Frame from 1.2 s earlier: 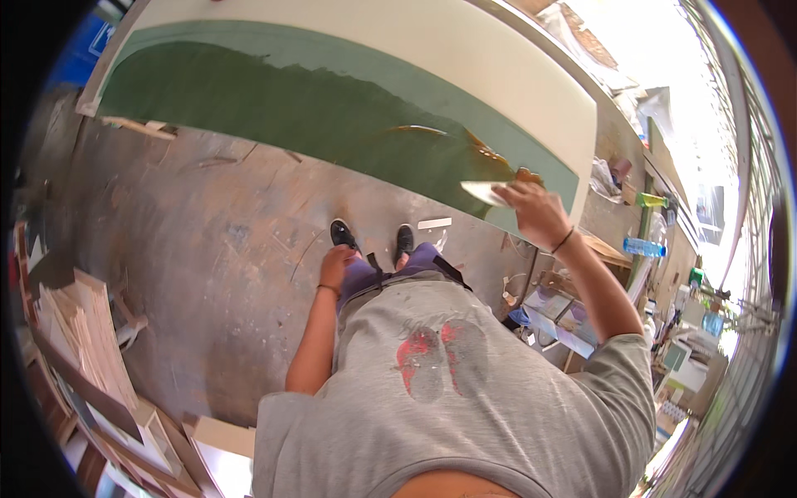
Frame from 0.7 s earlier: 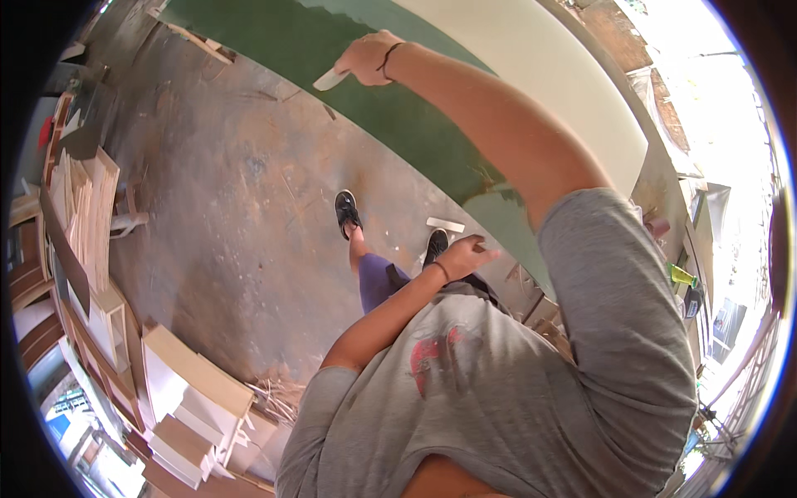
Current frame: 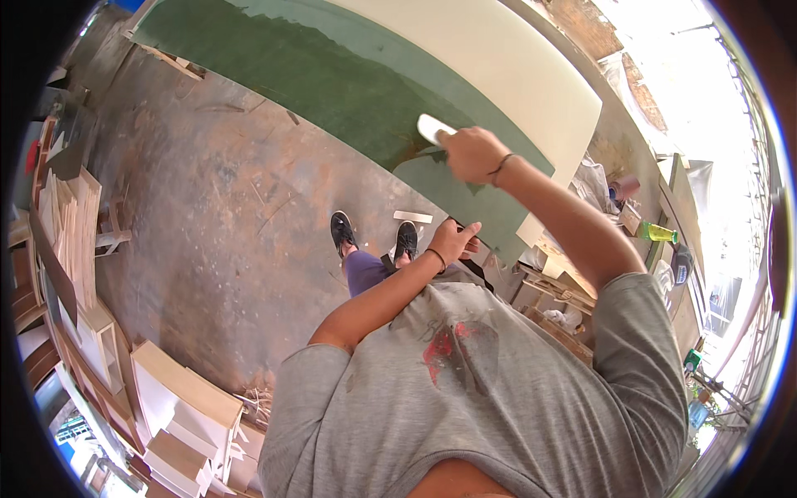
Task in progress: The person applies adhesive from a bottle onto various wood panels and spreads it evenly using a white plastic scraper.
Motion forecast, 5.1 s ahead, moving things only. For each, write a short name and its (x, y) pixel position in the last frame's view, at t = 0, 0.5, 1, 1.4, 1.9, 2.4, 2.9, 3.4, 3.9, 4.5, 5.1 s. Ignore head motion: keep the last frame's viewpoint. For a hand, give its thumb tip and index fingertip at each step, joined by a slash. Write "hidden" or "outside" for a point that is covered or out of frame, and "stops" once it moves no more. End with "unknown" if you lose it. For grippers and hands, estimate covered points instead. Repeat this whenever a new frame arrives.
white plastic scraper: (435, 129) (462, 163) (391, 64) (239, 139) (343, 105) (444, 159) (462, 172) (489, 197) (522, 225) (528, 228) (475, 216)
long green laminate sheet: (361, 93) (361, 93) (361, 93) (361, 93) (361, 93) (361, 93) (370, 113) (384, 116) (389, 127) (392, 124) (408, 133)
left hand: (479, 225)/(472, 228) (478, 226)/(475, 233) (497, 227)/(492, 249) (504, 230)/(498, 251) (500, 228)/(489, 247) (480, 219)/(467, 220) (479, 225)/(459, 234) (497, 257)/(485, 267) (488, 255)/(492, 258) (490, 259)/(494, 260) (493, 261)/(498, 260)
right hand: (457, 160)/(448, 148) (480, 189)/(464, 164) (412, 78)/(407, 66) (259, 125)/(263, 120) (380, 99)/(351, 100) (482, 157)/(447, 154) (494, 173)/(469, 169) (520, 200)/(500, 197) (543, 238)/(522, 231) (552, 251)/(534, 232) (501, 239)/(486, 224)

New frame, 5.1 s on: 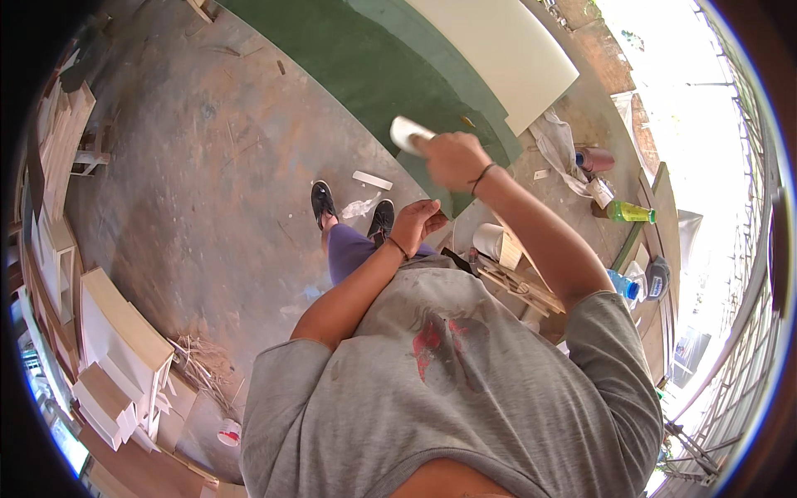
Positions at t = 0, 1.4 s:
white plastic scraper: (411, 136) (439, 124)
long green laminate sheet: (367, 65) (347, 51)
left hand: (432, 204)/(439, 207) (412, 203)/(433, 205)
right hand: (437, 164)/(423, 148) (478, 147)/(447, 127)

